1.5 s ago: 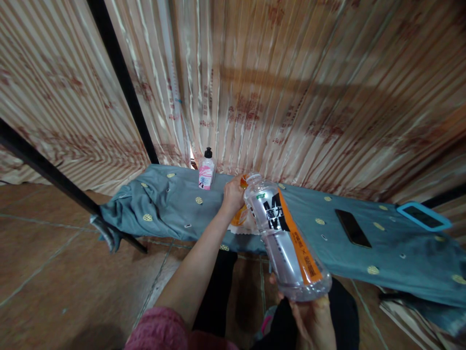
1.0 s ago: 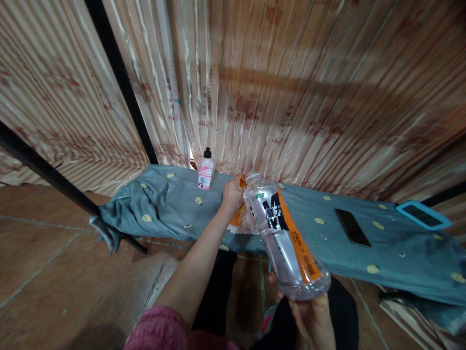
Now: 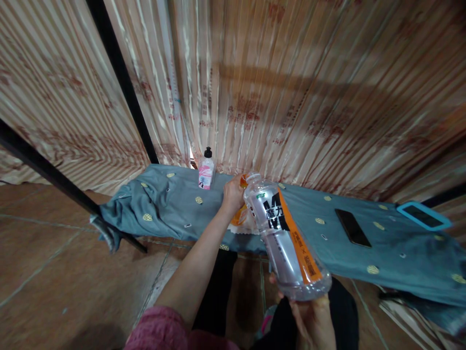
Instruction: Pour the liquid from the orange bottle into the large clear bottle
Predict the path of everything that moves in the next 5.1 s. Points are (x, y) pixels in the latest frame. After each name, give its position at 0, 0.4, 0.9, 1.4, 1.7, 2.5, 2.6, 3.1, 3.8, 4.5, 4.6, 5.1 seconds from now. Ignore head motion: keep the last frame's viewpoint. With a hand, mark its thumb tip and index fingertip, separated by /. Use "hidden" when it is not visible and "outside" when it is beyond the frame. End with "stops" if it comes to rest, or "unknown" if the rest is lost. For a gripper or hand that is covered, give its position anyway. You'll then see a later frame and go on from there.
right hand: (307, 283)/(299, 265) (308, 286)/(300, 266) (309, 284)/(301, 267) (308, 283)/(299, 265) (306, 283)/(297, 265) (308, 284)/(299, 267) (308, 284)/(300, 266) (305, 282)/(299, 264) (308, 283)/(297, 263) (306, 280)/(301, 254) (307, 280)/(300, 256) (308, 281)/(303, 254)

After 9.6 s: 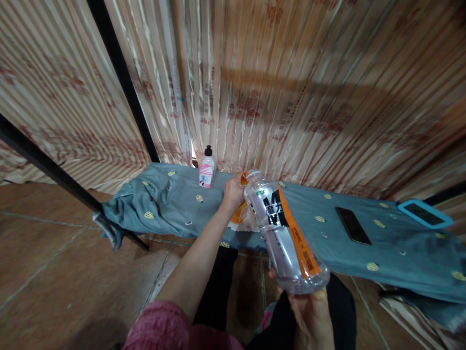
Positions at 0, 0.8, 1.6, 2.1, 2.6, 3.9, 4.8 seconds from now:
right hand: (302, 275)/(300, 254) (304, 275)/(299, 253) (298, 274)/(296, 255) (307, 278)/(302, 264) (302, 274)/(299, 253) unknown

